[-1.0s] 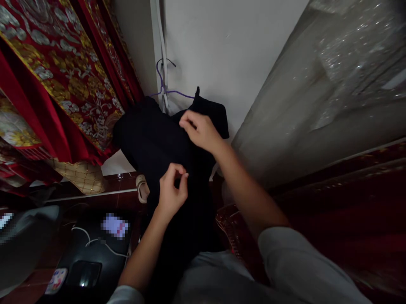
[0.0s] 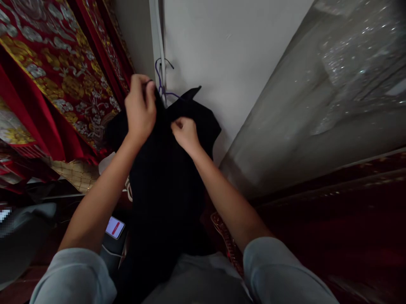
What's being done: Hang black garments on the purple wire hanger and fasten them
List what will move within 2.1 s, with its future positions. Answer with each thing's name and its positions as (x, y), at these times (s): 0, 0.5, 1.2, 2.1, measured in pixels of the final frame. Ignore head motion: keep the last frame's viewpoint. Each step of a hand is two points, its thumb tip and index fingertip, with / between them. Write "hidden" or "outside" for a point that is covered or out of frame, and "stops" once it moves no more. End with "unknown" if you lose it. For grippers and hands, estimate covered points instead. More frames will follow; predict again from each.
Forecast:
black zippered dress: (165, 173) (172, 185) (154, 196) (161, 194)
left hand: (150, 77)/(149, 85) (128, 158)/(127, 161) (153, 139)/(165, 144) (122, 173)/(123, 175)
right hand: (172, 123)/(172, 128) (178, 162)/(178, 165) (148, 155)/(151, 154) (163, 135)/(165, 140)

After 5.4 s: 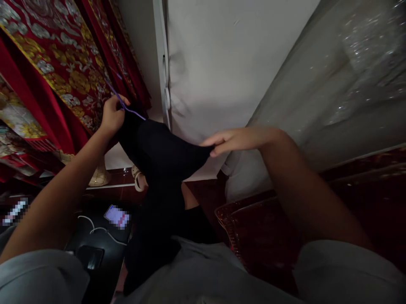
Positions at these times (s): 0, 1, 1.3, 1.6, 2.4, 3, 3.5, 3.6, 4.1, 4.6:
black zippered dress: (162, 182) (167, 166) (163, 174) (162, 174) (177, 171) (177, 163) (169, 175) (168, 179) (179, 177) (175, 171)
purple wire hanger: (125, 106) (184, 60) (171, 79) (171, 84) stops
left hand: (127, 109)/(128, 104) (131, 132)/(129, 127) (134, 146)/(128, 141) (144, 155)/(141, 151) (173, 165)/(176, 163) (183, 162)/(185, 162) (172, 171)/(174, 172) (172, 173)/(174, 173) (179, 179)/(183, 176) (184, 167)/(185, 169)

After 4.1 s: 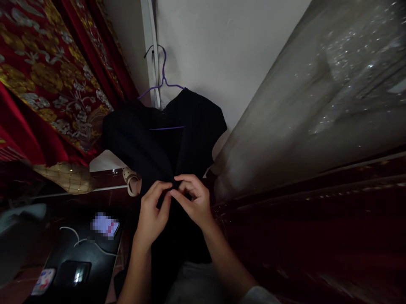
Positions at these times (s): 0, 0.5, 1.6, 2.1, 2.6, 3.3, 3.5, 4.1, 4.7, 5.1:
black zippered dress: (171, 190) (166, 183) (168, 188) (166, 191) (168, 186) (163, 183) (168, 183) (162, 184) (163, 183) (162, 203)
left hand: (170, 192)/(175, 188) (176, 177)/(177, 179) (167, 171)/(169, 173) (165, 172)/(166, 175) (167, 173)/(169, 176) (167, 106)/(169, 106) (170, 105)/(170, 110) (168, 93)/(164, 97) (112, 146)/(113, 152) (150, 177)/(153, 180)
right hand: (171, 189)/(173, 180) (177, 175)/(172, 170) (172, 165)/(168, 167) (170, 171)/(163, 174) (166, 165)/(167, 166) (168, 101)/(169, 104) (170, 105)/(169, 109) (167, 105)/(162, 108) (164, 165)/(165, 167) (169, 143)/(170, 141)

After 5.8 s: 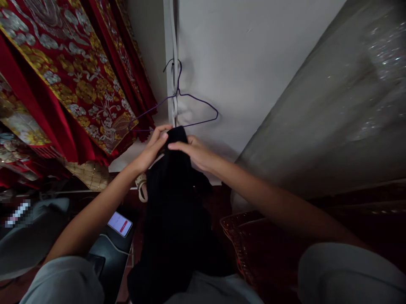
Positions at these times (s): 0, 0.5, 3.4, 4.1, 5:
black zippered dress: (174, 203) (186, 198) (193, 165) (167, 193) (186, 182)
purple wire hanger: (178, 95) (178, 95) (172, 72) (148, 117) (175, 95)
left hand: (169, 133)/(175, 132) (184, 176)/(181, 182) (166, 82)/(177, 88) (144, 115)/(144, 116) (186, 182)/(181, 185)
right hand: (168, 144)/(171, 149) (200, 141)/(204, 131) unknown

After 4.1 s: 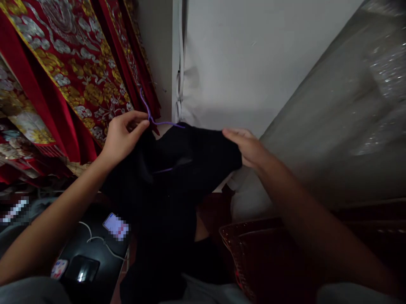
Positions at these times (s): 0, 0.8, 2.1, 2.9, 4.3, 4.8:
black zippered dress: (168, 198) (187, 188) (175, 186) (177, 180) (178, 193) (174, 200)
purple wire hanger: (152, 122) (179, 103) stops
left hand: (149, 121)/(149, 121) (187, 188)/(182, 191) (183, 198)/(182, 193) (195, 200)/(195, 207) (140, 160)/(142, 160) (167, 161)/(166, 167)
right hand: (221, 128)/(219, 140) (247, 117)/(251, 117) (185, 190)/(183, 191) (188, 115)/(188, 119) (185, 173)/(186, 176) (172, 185)/(166, 165)

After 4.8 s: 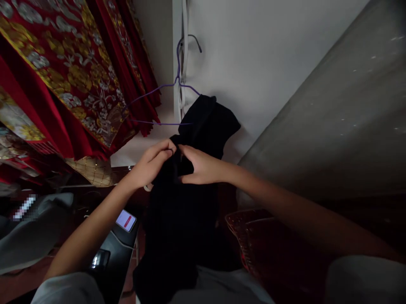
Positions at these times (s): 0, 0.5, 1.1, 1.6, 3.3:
black zippered dress: (181, 194) (187, 191) (187, 196) (181, 196) (178, 176)
left hand: (170, 152)/(170, 159) (181, 145)/(192, 158) (172, 156)/(172, 158) (153, 163)/(153, 165) (140, 104)/(138, 106)
right hand: (178, 178)/(170, 156) (216, 136)/(191, 160) (189, 119)/(188, 101) unknown

